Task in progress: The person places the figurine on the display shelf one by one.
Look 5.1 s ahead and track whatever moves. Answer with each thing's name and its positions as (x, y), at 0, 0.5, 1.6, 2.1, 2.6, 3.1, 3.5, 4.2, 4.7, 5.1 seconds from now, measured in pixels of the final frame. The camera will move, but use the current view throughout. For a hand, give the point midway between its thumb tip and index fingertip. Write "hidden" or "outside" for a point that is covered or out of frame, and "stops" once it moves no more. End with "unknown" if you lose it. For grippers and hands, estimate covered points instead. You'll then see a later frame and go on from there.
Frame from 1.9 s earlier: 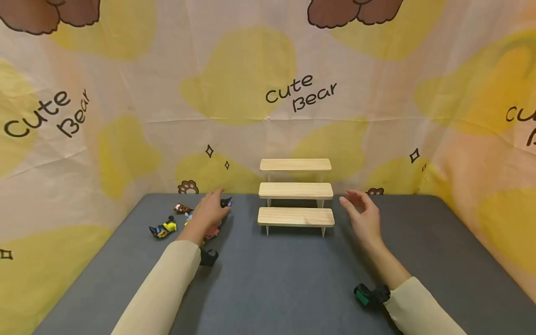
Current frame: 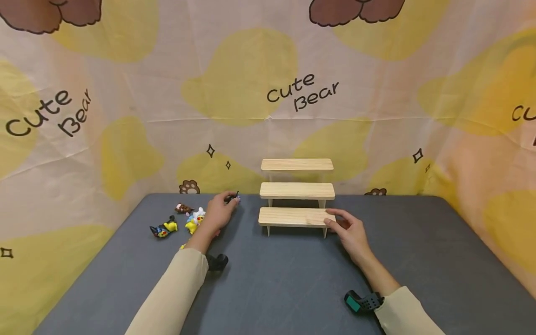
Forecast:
purple figurine with black ears: (234, 199) (233, 199) (236, 196) (248, 195) (265, 195) (283, 192) (304, 189) (312, 195) (315, 202) (317, 205)
left hand: (234, 195) (228, 190) (235, 194) (249, 194) (266, 197) (285, 195) (305, 192) (314, 197) (317, 205) (318, 208)

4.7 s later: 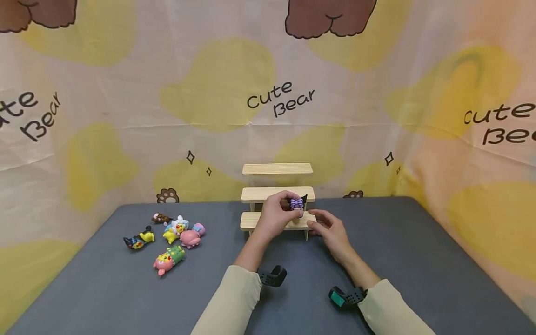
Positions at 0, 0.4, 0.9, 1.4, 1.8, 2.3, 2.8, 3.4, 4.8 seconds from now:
left hand: (298, 207) (299, 210) (299, 211) (299, 210) (295, 207) (277, 211) (233, 218) (190, 238) (166, 260)

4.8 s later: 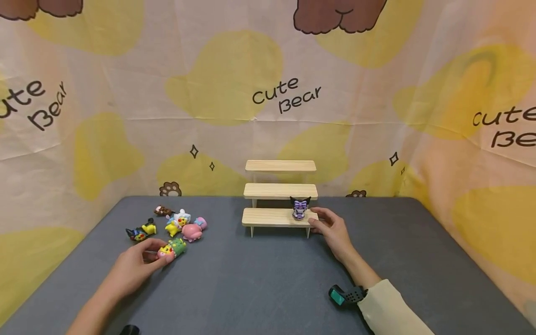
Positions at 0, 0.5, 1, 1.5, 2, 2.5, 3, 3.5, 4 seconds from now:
pink and green figurine: (172, 250) (172, 250) (176, 252) (191, 251) (216, 245) (219, 245) stops
left hand: (167, 253) (167, 252) (170, 246) (192, 246) (216, 241) (221, 241) (222, 241) stops

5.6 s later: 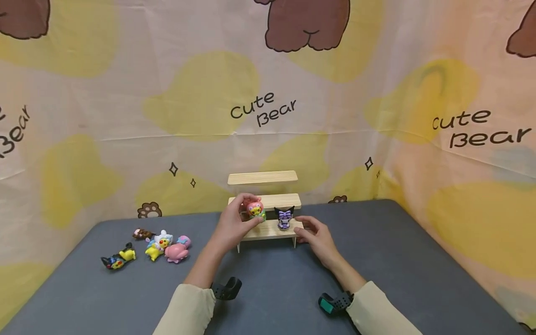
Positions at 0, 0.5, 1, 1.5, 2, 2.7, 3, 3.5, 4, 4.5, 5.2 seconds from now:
pink and green figurine: (255, 210) (260, 214) (260, 215) (262, 220) (259, 219) stops
left hand: (258, 211) (263, 213) (262, 214) (264, 218) (260, 219) (258, 219) (257, 219) (257, 217) (245, 212) (214, 221) (184, 234)

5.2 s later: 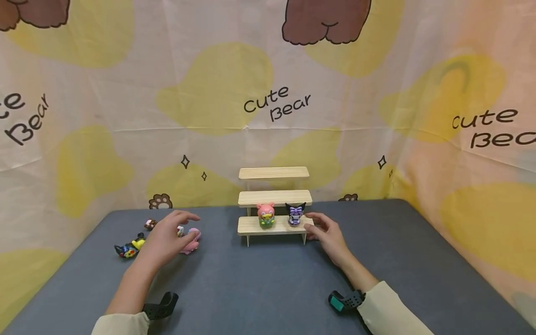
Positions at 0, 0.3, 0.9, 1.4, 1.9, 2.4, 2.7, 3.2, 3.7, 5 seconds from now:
pink and lilac figurine: (192, 241) (192, 241) (191, 240) (191, 239) (195, 235) (204, 238) (206, 243) (207, 240) (208, 238) (216, 237)
left hand: (195, 227) (193, 234) (195, 242) (194, 243) (196, 236) (199, 226) (205, 228) (209, 232) (209, 233) (218, 233)

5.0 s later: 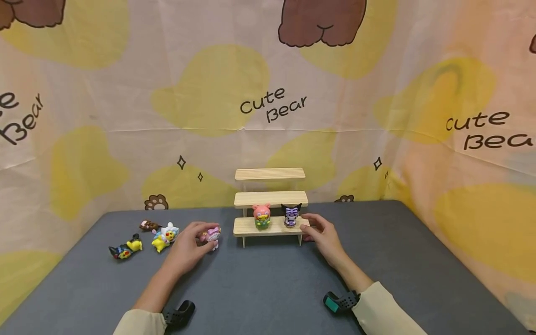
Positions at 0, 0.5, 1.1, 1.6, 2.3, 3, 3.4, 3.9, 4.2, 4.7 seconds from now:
pink and lilac figurine: (211, 237) (212, 233) (220, 208) (238, 194) (264, 185) (286, 182) (294, 188) stops
left hand: (213, 234) (214, 230) (224, 207) (242, 194) (266, 190) (287, 185) (296, 189) (297, 192) (298, 190) (284, 184)

